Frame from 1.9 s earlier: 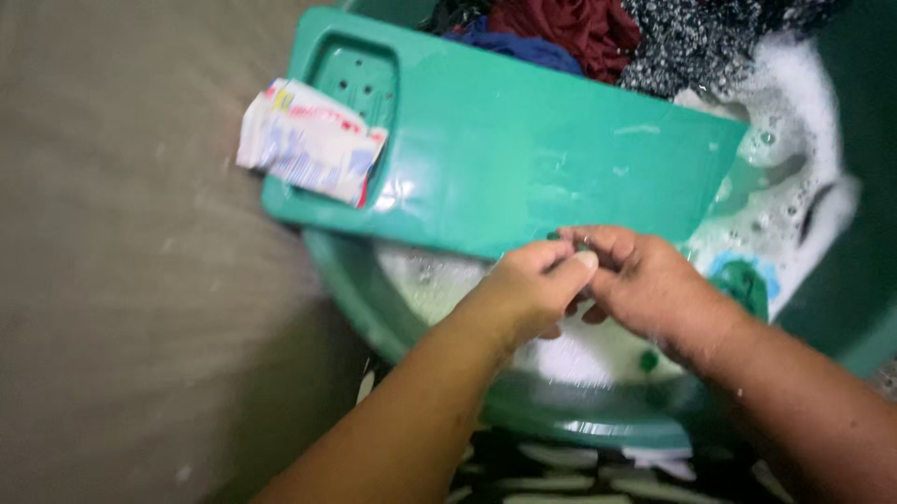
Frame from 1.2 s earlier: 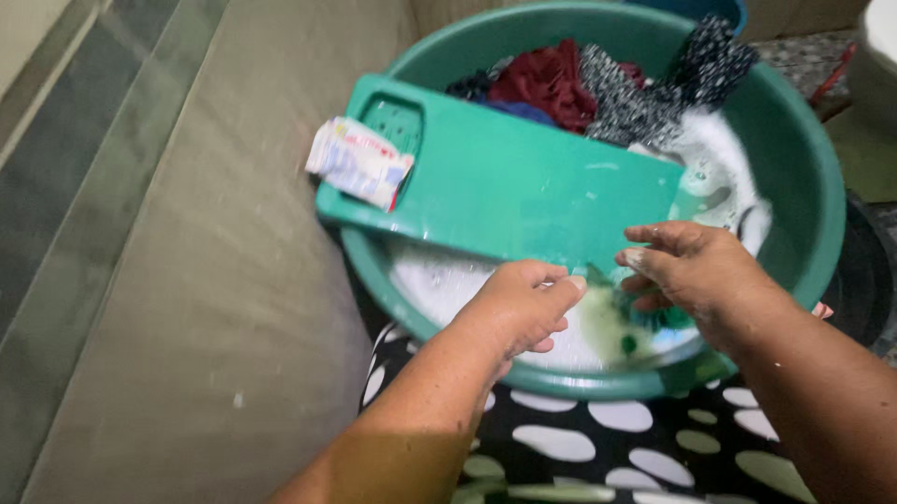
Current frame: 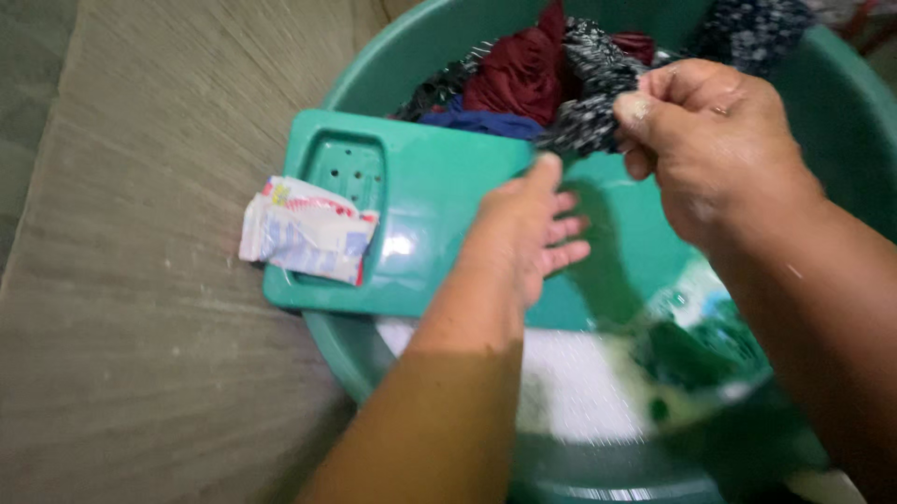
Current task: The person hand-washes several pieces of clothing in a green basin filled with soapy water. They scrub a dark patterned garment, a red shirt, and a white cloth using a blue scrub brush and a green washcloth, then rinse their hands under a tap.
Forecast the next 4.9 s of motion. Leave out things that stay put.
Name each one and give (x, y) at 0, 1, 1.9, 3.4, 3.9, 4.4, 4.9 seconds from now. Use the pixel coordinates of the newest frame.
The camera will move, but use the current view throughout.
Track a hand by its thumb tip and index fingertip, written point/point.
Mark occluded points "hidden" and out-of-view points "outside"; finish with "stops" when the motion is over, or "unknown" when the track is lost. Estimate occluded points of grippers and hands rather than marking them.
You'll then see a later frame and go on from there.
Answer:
black and white floral garment: (600, 91) (577, 320) (525, 366) (591, 350) (543, 352) stops
dark red shirt: (521, 73) (521, 73) (521, 73) (612, 95) (602, 102) (613, 86) (590, 104)
white cloth: hidden (695, 91) (695, 91) (695, 91) (695, 91) (671, 59) (707, 108)
left hand: (551, 155)/(564, 175) (530, 306)/(555, 311) (454, 367)/(486, 329) (571, 330)/(546, 323) (625, 243)/(628, 223) (560, 26)/(557, 31) (582, 172)/(587, 178)
right hand: (628, 112)/(632, 116) (709, 286)/(678, 251) (619, 364)/(599, 336) (678, 103)/(677, 93) (684, 159)/(689, 142) (692, 123)/(706, 81) (709, 133)/(709, 142)

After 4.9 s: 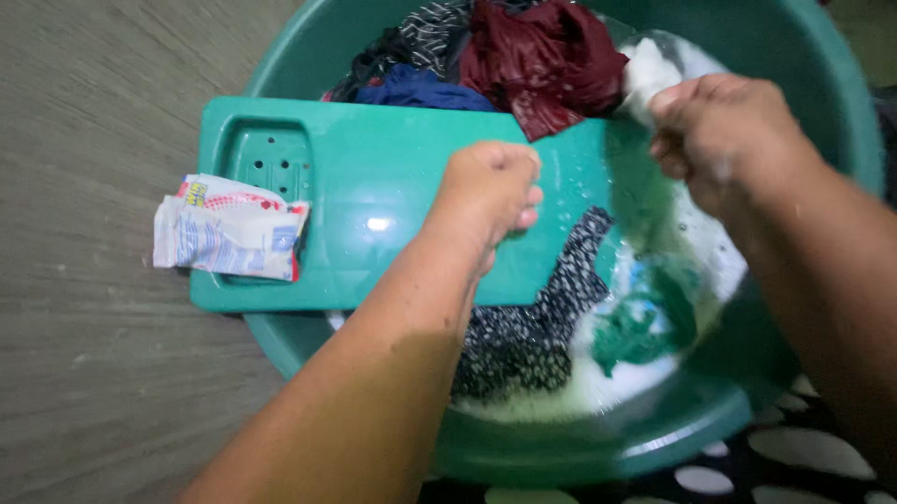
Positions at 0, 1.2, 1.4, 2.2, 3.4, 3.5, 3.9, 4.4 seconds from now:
white cloth: (648, 77) (496, 388) (512, 400) (520, 457) (529, 441) (527, 442) outside outside
left hand: (532, 156)/(539, 162) (495, 298)/(494, 243) (459, 281)/(474, 224) (531, 331)/(508, 260) (456, 317)/(427, 283) (444, 299)/(416, 275) (474, 353)/(485, 321) (509, 284)/(495, 262)
right hand: (655, 104)/(657, 113) (533, 316)/(513, 281) (557, 291)/(545, 268) (566, 292)/(530, 265) (636, 252)/(619, 223) (590, 299)/(565, 270) (533, 339)/(505, 270) (553, 314)/(528, 281)

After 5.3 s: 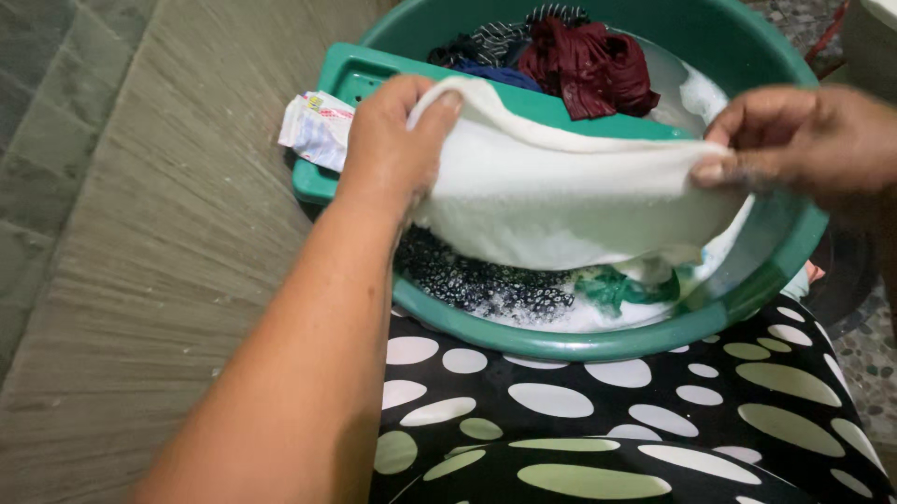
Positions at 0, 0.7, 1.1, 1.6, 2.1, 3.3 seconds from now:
white cloth: (568, 196) (535, 125) stops
white detergent packet: (315, 129) (315, 129) (327, 111) (338, 18) (532, 74) (618, 74)
left hand: (454, 97)/(446, 100) (483, 210)/(479, 192) (379, 156)/(358, 130) (410, 70)/(414, 62) (472, 161)/(460, 148) (490, 237)/(488, 228)
right hand: (700, 175)/(705, 163) (493, 171)/(499, 165) (427, 162)/(434, 160) (450, 93)/(440, 120) (574, 77)/(581, 73) (634, 90)/(640, 63)

